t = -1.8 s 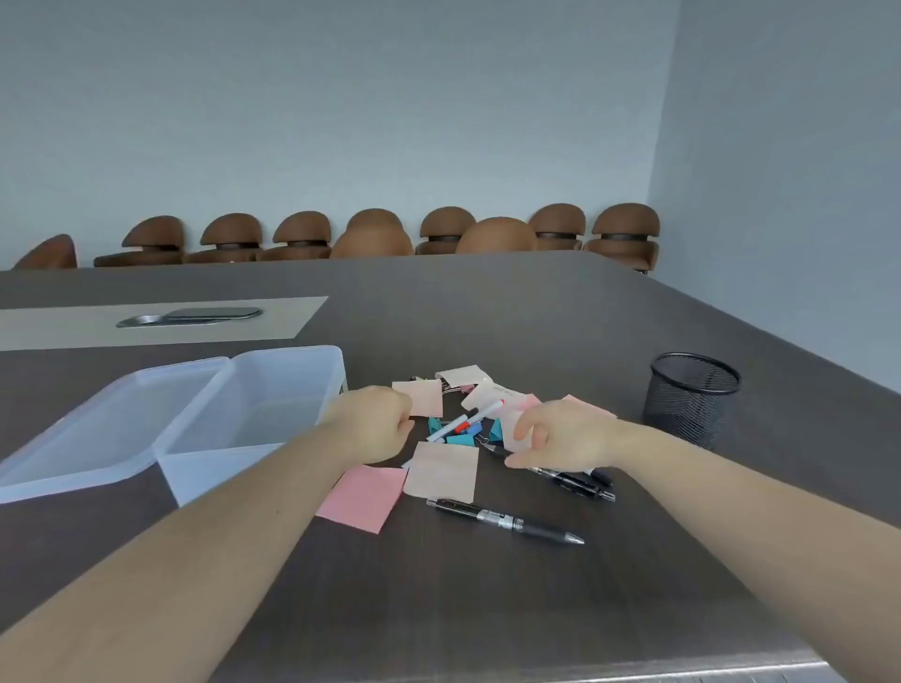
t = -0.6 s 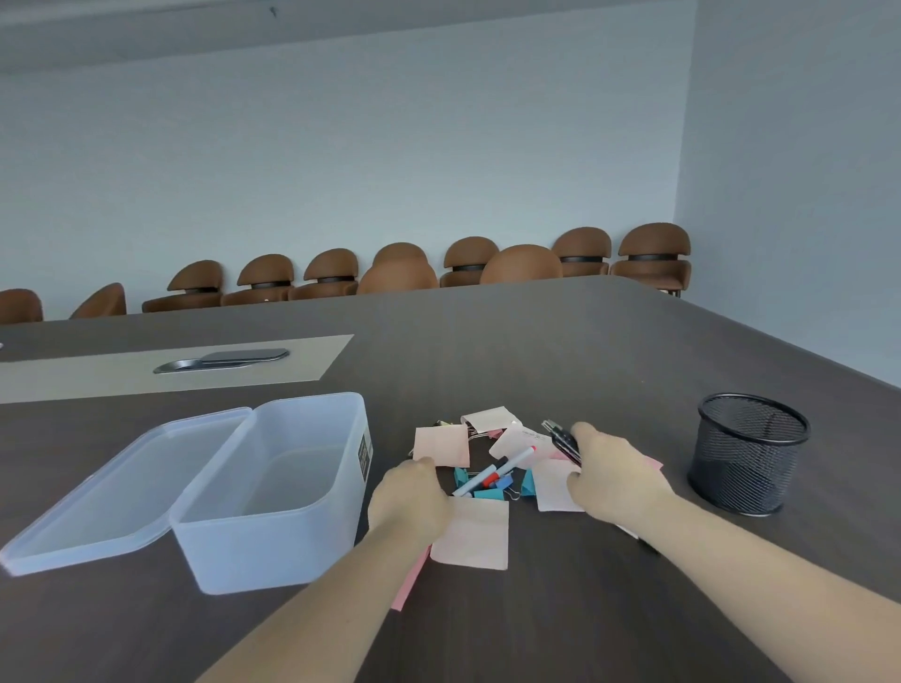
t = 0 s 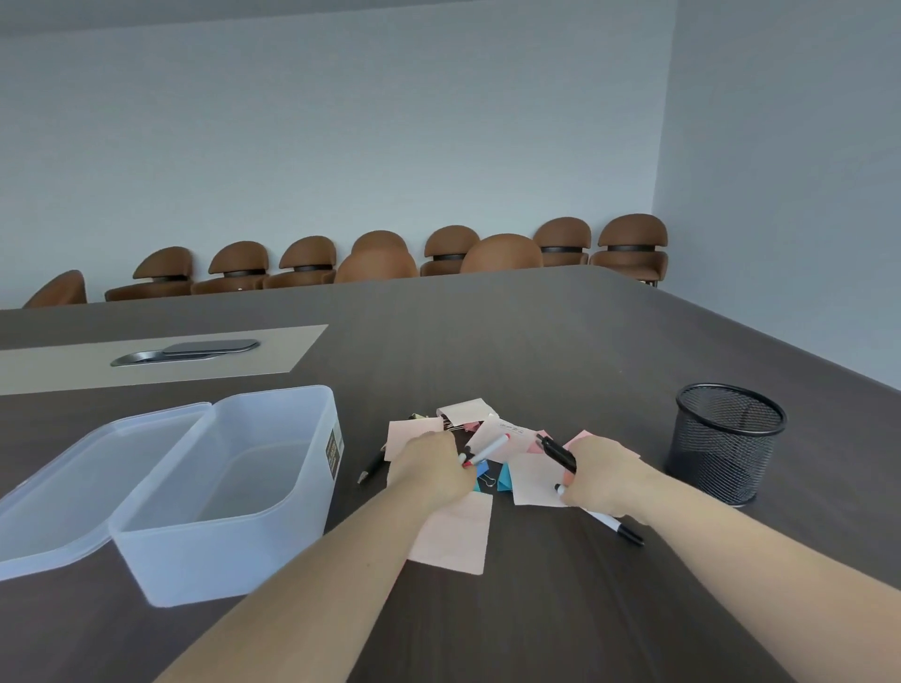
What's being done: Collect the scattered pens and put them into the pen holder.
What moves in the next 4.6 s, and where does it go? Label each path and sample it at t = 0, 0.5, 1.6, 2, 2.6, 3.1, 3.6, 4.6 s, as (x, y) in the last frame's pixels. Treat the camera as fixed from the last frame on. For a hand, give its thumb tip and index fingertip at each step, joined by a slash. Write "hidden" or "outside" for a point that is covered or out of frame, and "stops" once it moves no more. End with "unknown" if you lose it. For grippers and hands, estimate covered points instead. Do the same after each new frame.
black click pen: (558, 453) (560, 444) (566, 440) (571, 445) (563, 441) (506, 415) (447, 444) (492, 418)
white marker with red cap: (487, 451) (496, 441) (487, 448) (515, 487) (525, 478) (373, 406) (372, 412) (416, 452)
white marker with black cap: (608, 522) (608, 522) (608, 522) (608, 522) (501, 457) hidden hidden hidden
slim black pen: (372, 468) (372, 468) (372, 468) (372, 468) (372, 468) (368, 436) (365, 407) (409, 434)
white marker with black tip: hidden hidden hidden hidden hidden (418, 508) (418, 508) (478, 399)
left hand: (475, 461)/(450, 468) (459, 463)/(453, 458) (471, 451)/(466, 466) (517, 495)/(516, 492) (506, 489)/(498, 487) (377, 412)/(378, 427) (369, 422)/(363, 430) (398, 465)/(389, 450)
right hand: (572, 485)/(575, 476) (572, 475)/(581, 471) (590, 476)/(588, 469) (597, 470)/(590, 473) (593, 464)/(585, 466) (519, 434)/(521, 437) (444, 468)/(454, 468) (491, 430)/(497, 430)

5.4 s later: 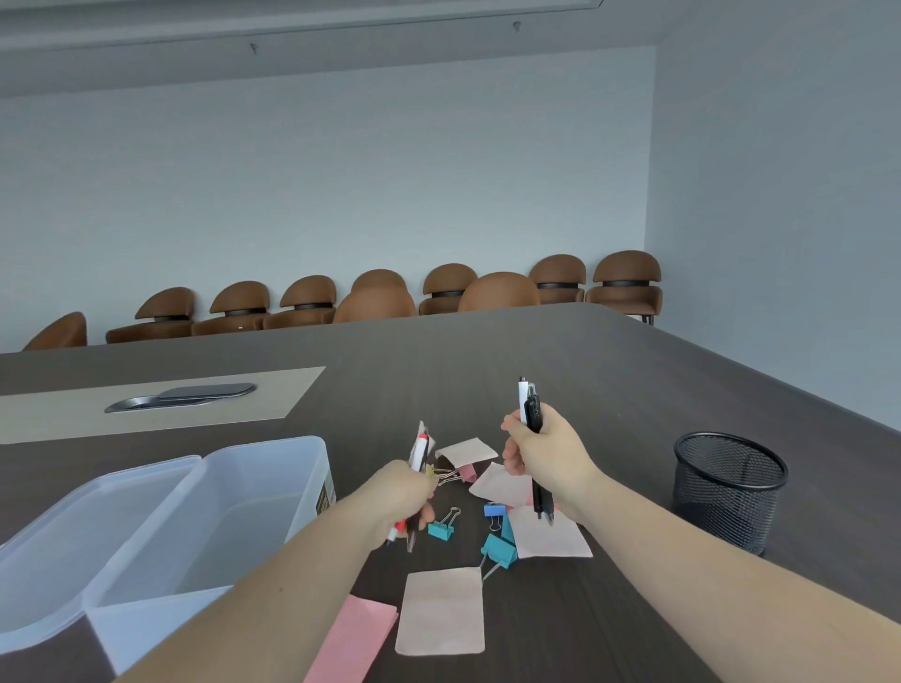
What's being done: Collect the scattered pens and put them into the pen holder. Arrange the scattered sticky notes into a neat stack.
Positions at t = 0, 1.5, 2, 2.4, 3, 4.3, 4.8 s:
black click pen: (536, 448) (724, 340) (737, 375) (732, 483) hidden (733, 452) (733, 452)
white marker with red cap: (414, 472) (661, 380) (692, 425) (729, 496) stops
slim black pen: (418, 486) (663, 310) (686, 352) hidden hidden hidden hidden
pale pink sticky note: (441, 610) (441, 610) (441, 610) (441, 610) (441, 610) (444, 579) (369, 654)
pale pink sticky note: (549, 534) (549, 534) (549, 534) (549, 534) (549, 534) (560, 544) (575, 495)
left hand: (432, 478)/(434, 492) (674, 305)/(665, 348) (699, 353)/(686, 380) (701, 358)/(691, 378) (525, 390)/(526, 405) (454, 571)/(440, 563) (384, 639)/(379, 617)
right hand: (510, 415)/(504, 422) (686, 321)/(713, 352) (707, 379)/(732, 396) (713, 379)/(717, 379) (632, 365)/(634, 378) (539, 559)/(521, 502) (551, 499)/(579, 503)

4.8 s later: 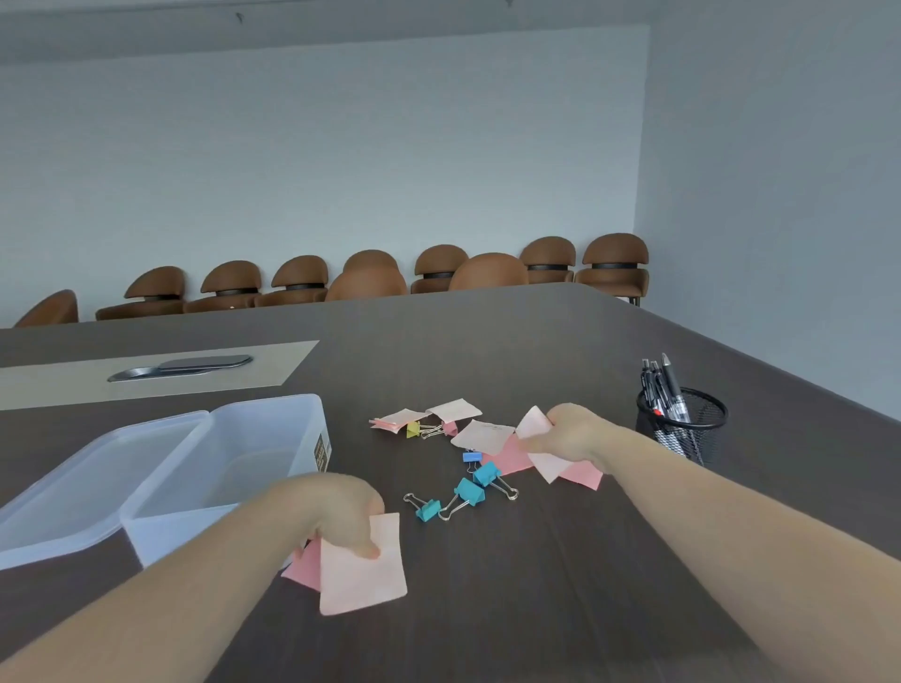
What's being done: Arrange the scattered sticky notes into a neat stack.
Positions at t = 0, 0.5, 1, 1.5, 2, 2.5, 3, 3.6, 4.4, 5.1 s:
pale pink sticky note: (362, 565) (363, 560) (388, 458) (418, 391) (421, 413) (412, 397) (419, 409) (422, 446) hidden hidden
bright pink sticky note: (304, 566) (322, 549) (385, 483) (420, 418) (422, 434) (407, 422) (410, 434) (411, 477) hidden hidden
pale pink sticky note: (543, 444) (555, 469) (554, 459) (500, 418) (484, 441) (508, 423) (517, 427) (521, 467) hidden hidden
bright pink sticky note: (583, 473) (591, 480) (541, 488) (490, 438) (504, 465) (509, 461) (507, 472) (503, 515) hidden hidden
pale pink sticky note: (483, 437) (483, 437) (483, 437) (483, 437) (472, 446) (488, 419) hidden hidden hidden hidden
pale pink sticky note: (453, 410) (453, 410) (453, 410) (453, 410) (453, 410) (453, 410) (453, 410) (453, 410) (468, 438) (481, 463)
stack of pink sticky notes: hidden hidden hidden hidden hidden hidden hidden hidden (460, 420) (430, 422)
left hand: (374, 546)/(370, 534) (383, 542)/(383, 517) (379, 437)/(390, 424) (407, 391)/(403, 387) (428, 419)/(405, 418) (404, 393)/(392, 393) (421, 410)/(410, 411) (421, 443)/(417, 442) (425, 407)/(441, 402) (419, 414)/(419, 401)
right hand: (519, 443)/(544, 446) (519, 476)/(558, 457) (541, 474)/(560, 466) (492, 408)/(502, 409) (470, 440)/(493, 423) (497, 428)/(509, 423) (510, 441)/(511, 429) (509, 484)/(514, 463) (470, 402)/(480, 376) (471, 456)/(502, 440)

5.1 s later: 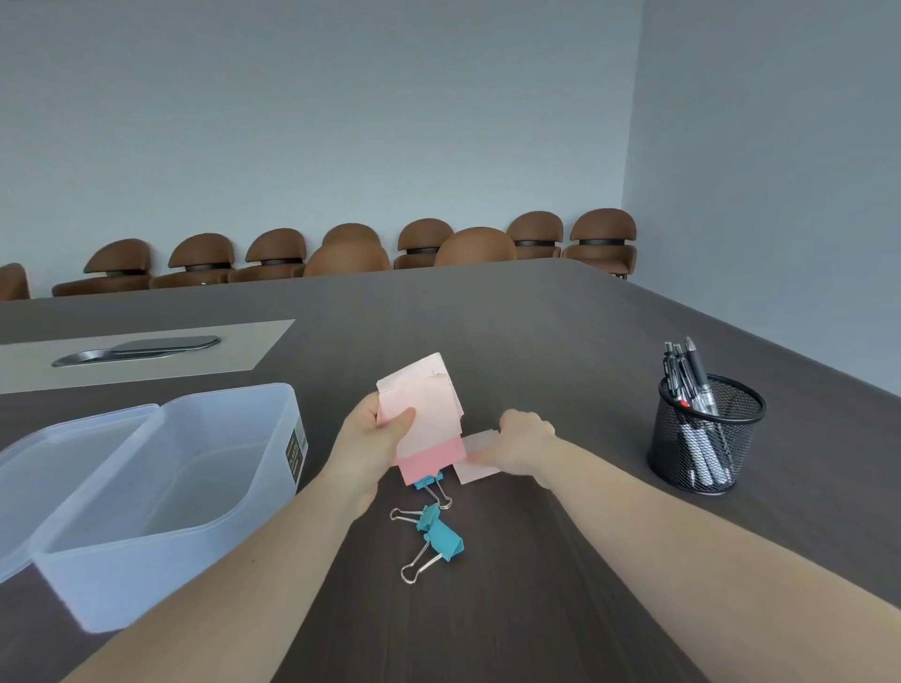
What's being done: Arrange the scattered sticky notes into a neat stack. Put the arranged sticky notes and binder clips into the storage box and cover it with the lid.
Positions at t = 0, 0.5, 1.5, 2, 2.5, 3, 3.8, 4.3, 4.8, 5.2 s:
pale pink sticky note: (477, 456) (479, 386) (504, 411) hidden hidden hidden hidden hidden hidden hidden
stack of pink sticky notes: (422, 415) (402, 405) (491, 419) (488, 418) (489, 400) (488, 416) (479, 412) (394, 378) (206, 414) (217, 456)
left hand: (409, 407)/(409, 391) (385, 397)/(386, 383) (503, 416)/(472, 400) (468, 369)/(451, 373) (469, 367)/(459, 381) (456, 366)/(470, 393) (461, 406)/(456, 410) (371, 370)/(373, 374) (172, 416)/(173, 423) (210, 437)/(205, 436)
right hand: (469, 453)/(503, 433) (491, 390)/(484, 392) (506, 439)/(500, 395) (501, 434)/(496, 395) (490, 421)/(503, 381) (495, 424)/(490, 388) (515, 422)/(497, 389) (482, 404)/(477, 421) (408, 403)/(403, 423) (401, 417)/(396, 431)

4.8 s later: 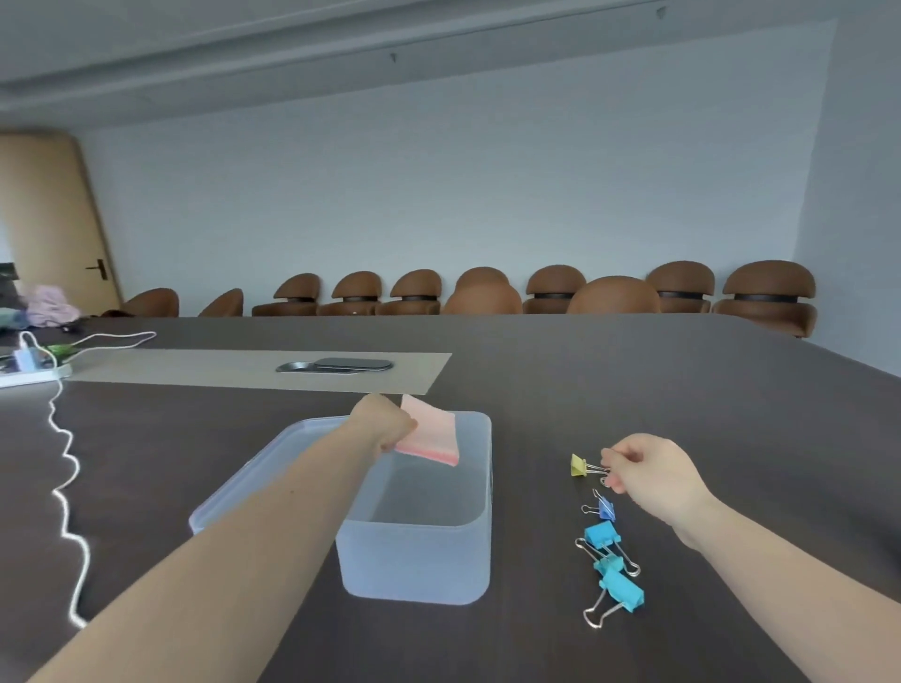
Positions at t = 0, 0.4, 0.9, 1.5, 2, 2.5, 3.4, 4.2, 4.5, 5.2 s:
stack of pink sticky notes: (428, 431) (428, 468) (434, 479) (426, 485) (422, 476) stops
large teal binder clip: (622, 590) (622, 590) (622, 590) (622, 590) (622, 590) (622, 590) (622, 590) (609, 570) (658, 573) (678, 551)
small blue binder clip: (605, 510) (605, 510) (605, 510) (605, 510) (605, 510) (622, 505) (652, 496) hidden hidden hidden
left hand: (404, 428)/(403, 434) (426, 450)/(416, 449) (424, 449)/(425, 444) (444, 459)/(440, 467) (566, 430)/(571, 434) (585, 467)/(578, 450) (644, 534)/(616, 508) (597, 519)/(578, 517) (637, 565)/(608, 549) (628, 563)/(606, 533)
right hand: (610, 451)/(604, 470) (596, 463)/(590, 476) (588, 461)/(582, 474) (602, 461)/(599, 472) (598, 499)/(588, 466) (632, 488)/(599, 474) (674, 503)/(673, 493) (601, 593)/(658, 591) (670, 580)/(691, 579) (687, 573)/(705, 560)

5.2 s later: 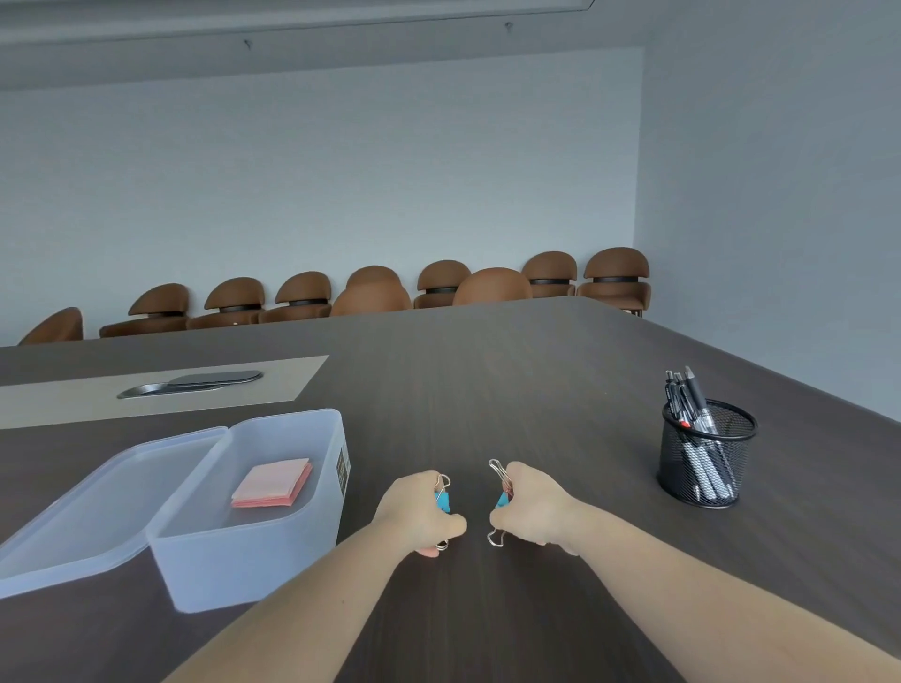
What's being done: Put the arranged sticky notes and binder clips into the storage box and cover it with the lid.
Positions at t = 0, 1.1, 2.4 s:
translucent plastic lid: (99, 504) (99, 504) (131, 444)
left hand: (457, 518)/(444, 497) (269, 515)/(248, 514) (65, 544)/(71, 533)
right hand: (501, 515)/(510, 501) (272, 504)/(273, 495) (330, 490)/(315, 498)

